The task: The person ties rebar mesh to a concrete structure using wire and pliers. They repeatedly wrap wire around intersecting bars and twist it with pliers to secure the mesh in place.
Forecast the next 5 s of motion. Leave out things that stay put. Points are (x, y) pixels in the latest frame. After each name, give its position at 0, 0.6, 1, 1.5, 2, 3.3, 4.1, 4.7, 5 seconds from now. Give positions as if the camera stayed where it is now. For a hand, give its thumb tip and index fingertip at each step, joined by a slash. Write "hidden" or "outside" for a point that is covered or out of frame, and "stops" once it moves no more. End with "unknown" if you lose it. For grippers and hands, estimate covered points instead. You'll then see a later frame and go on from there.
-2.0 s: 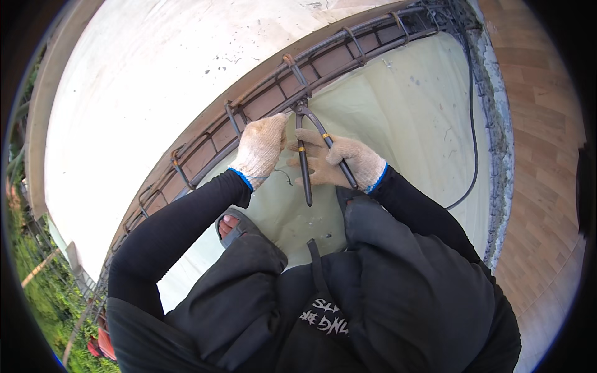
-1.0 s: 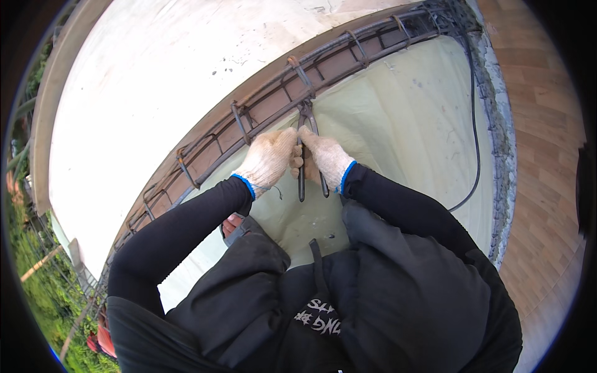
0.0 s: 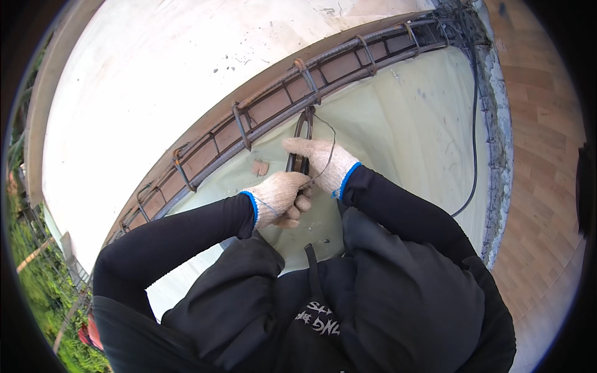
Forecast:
black-handled end-cutting pliers: (301, 151) (301, 150) (301, 147) (289, 144) (279, 142) (285, 144) (296, 145) (289, 149) (283, 143)
thin piece of tie wire: (332, 142) (341, 147) (330, 149) (333, 160) (340, 157) (346, 155) (332, 157) (321, 158) (327, 145)
left hand: (314, 180)/(311, 197) (300, 197)/(300, 190) (310, 179)/(310, 193) (282, 207)/(279, 204) (275, 178)/(251, 165) (276, 194)/(272, 185) (306, 187)/(300, 200) (286, 191)/(281, 195) (280, 187)/(259, 184)
right hand: (285, 142)/(287, 153) (293, 126)/(286, 141) (287, 126)/(289, 143) (290, 175)/(277, 156) (263, 134)/(256, 140) (278, 161)/(273, 155) (288, 126)/(291, 146) (273, 148)/(277, 149) (268, 141)/(269, 146)

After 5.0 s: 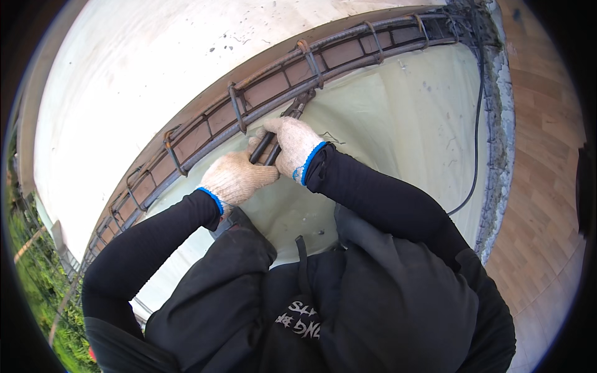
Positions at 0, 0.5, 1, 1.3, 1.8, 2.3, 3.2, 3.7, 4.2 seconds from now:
black-handled end-cutting pliers: (280, 129) (288, 131) (282, 130) (284, 133) (283, 130) (273, 128) (286, 131) (280, 135) (295, 159)
thin piece of tie wire: (326, 133) (296, 116) (286, 117) (292, 116) (289, 114) (278, 115) (297, 113) (287, 119) (293, 144)
left hand: (275, 176)/(253, 172) (284, 164)/(284, 180) (269, 190)/(259, 180) (288, 186)/(263, 183) (284, 168)/(279, 184) (270, 175)/(262, 180) (287, 166)/(292, 180) (289, 183)/(260, 184) (290, 225)/(292, 217)
right hand: (264, 127)/(264, 132) (271, 113)/(276, 133) (255, 161)/(252, 151) (267, 130)/(270, 138) (264, 122)/(262, 137) (254, 156)/(250, 147) (276, 110)/(270, 127) (260, 151)/(259, 144) (287, 177)/(296, 168)

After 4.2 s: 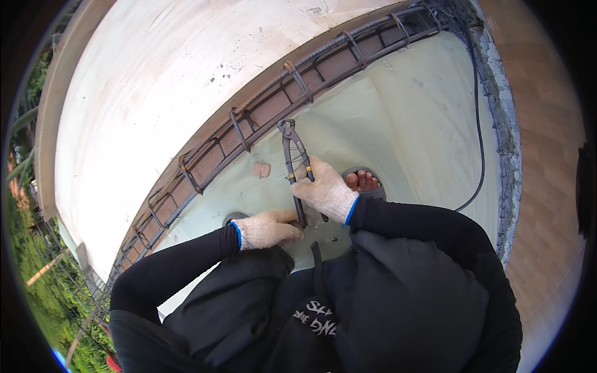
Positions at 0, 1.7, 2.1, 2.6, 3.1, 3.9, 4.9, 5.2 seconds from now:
black-handled end-cutting pliers: (298, 171) (299, 200) (251, 120) (314, 232) (326, 213) (303, 205) (307, 187) (307, 187)
thin piece of tie wire: (295, 157) (314, 179) (311, 167) (412, 177) (397, 171) (508, 196) (454, 70) (416, 70)
left hand: (300, 232)/(303, 225) (321, 182)/(321, 191) (219, 76)/(249, 88) (311, 257)/(330, 237) (315, 243)/(316, 202) (321, 180)/(323, 187) (378, 96)/(366, 65) (396, 84)/(383, 64)
right hand: (292, 188)/(301, 179) (307, 202)/(300, 186) (327, 206)/(340, 223) (455, 128)/(445, 141) (464, 130)/(447, 121) (574, 196)/(563, 172) (419, 48)/(411, 50) (408, 54)/(401, 61)

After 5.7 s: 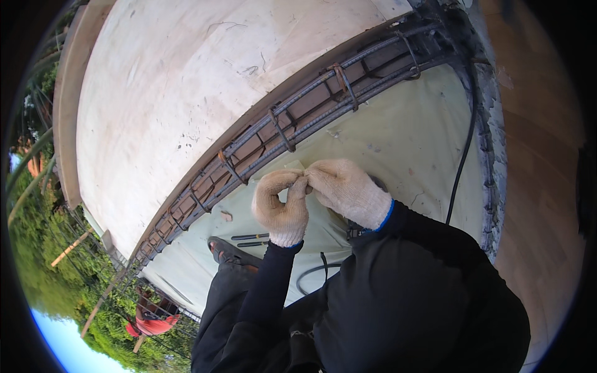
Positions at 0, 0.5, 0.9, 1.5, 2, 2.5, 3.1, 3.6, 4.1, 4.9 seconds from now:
thin piece of tie wire: (312, 182) (313, 189) (303, 186) (322, 177) (306, 84) (344, 151) (316, 151) (323, 139) (315, 148) (319, 137)
left hand: (303, 178)/(292, 178) (306, 196)/(293, 195) (287, 188)/(276, 191) (280, 172)/(267, 177) (326, 185)/(310, 165) (309, 174)/(285, 155) (301, 152)/(295, 152) (293, 150)/(280, 143) (292, 148)/(280, 133) (292, 147)/(287, 150)
right hand: (308, 174)/(303, 186) (314, 187)/(316, 184) (307, 191)/(310, 188) (331, 180)/(331, 190) (315, 131)/(311, 133) (348, 154)/(350, 158) (319, 145)/(320, 154) (329, 133)/(328, 143) (321, 145)/(326, 156) (322, 135)/(326, 134)

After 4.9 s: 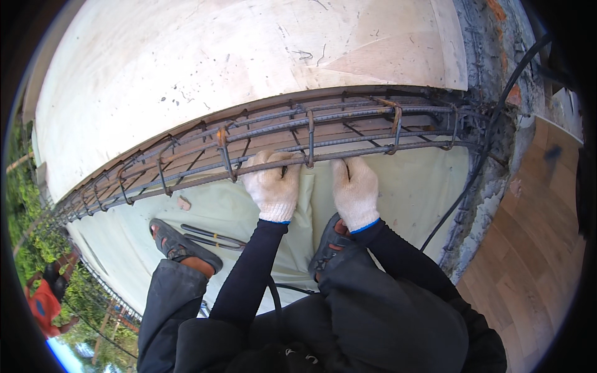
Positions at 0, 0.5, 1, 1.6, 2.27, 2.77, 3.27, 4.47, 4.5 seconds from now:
thin piece of tie wire: (331, 159) (319, 174) (326, 163) (326, 163) (329, 179) (325, 170) (332, 172) (348, 187) (348, 186)
left hand: (298, 157)/(290, 158) (299, 151)/(290, 155) (294, 169)/(290, 158) (295, 171)/(289, 157) (297, 158)/(294, 156) (298, 165)/(286, 157) (296, 169)/(286, 160) (296, 163)/(285, 160) (295, 162)/(285, 159)
right hand: (337, 160)/(338, 158) (325, 180)/(323, 186) (333, 169)/(334, 163) (335, 169)/(335, 172) (338, 191)/(330, 199) (326, 180)/(321, 187) (330, 185)/(322, 190) (343, 167)/(344, 177) (343, 166)/(344, 177)

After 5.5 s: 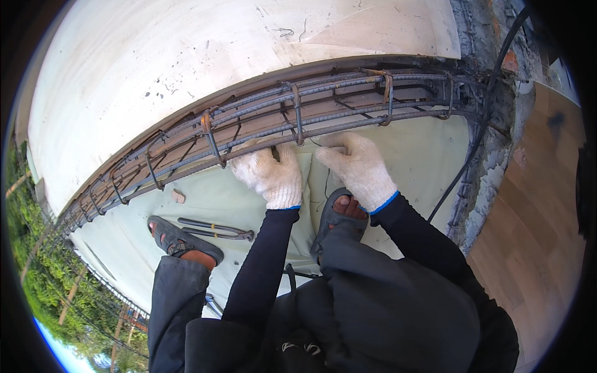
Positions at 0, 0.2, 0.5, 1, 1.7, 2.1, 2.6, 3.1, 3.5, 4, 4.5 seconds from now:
thin piece of tie wire: (324, 149) (324, 149) (334, 143) (337, 134) (305, 142) (305, 139) (306, 159) (305, 140) (303, 137) (306, 139) (309, 142)
left hand: (282, 142)/(272, 137) (280, 140)/(271, 136) (283, 141)/(273, 139) (289, 146)/(283, 153) (286, 144)/(283, 157) (289, 153)/(286, 164) (308, 153)/(310, 157) (309, 149)/(312, 153) (324, 156)/(314, 161) (293, 157)/(308, 154) (285, 159)/(299, 155)
right hand: (323, 151)/(328, 142) (324, 156)/(319, 160) (333, 149)/(336, 153) (333, 137)/(335, 138) (301, 143)/(306, 141) (312, 142)/(312, 148) (309, 171)/(310, 168) (341, 143)/(339, 144) (318, 145)/(315, 136) (316, 149)/(320, 145) (317, 148)/(326, 136)

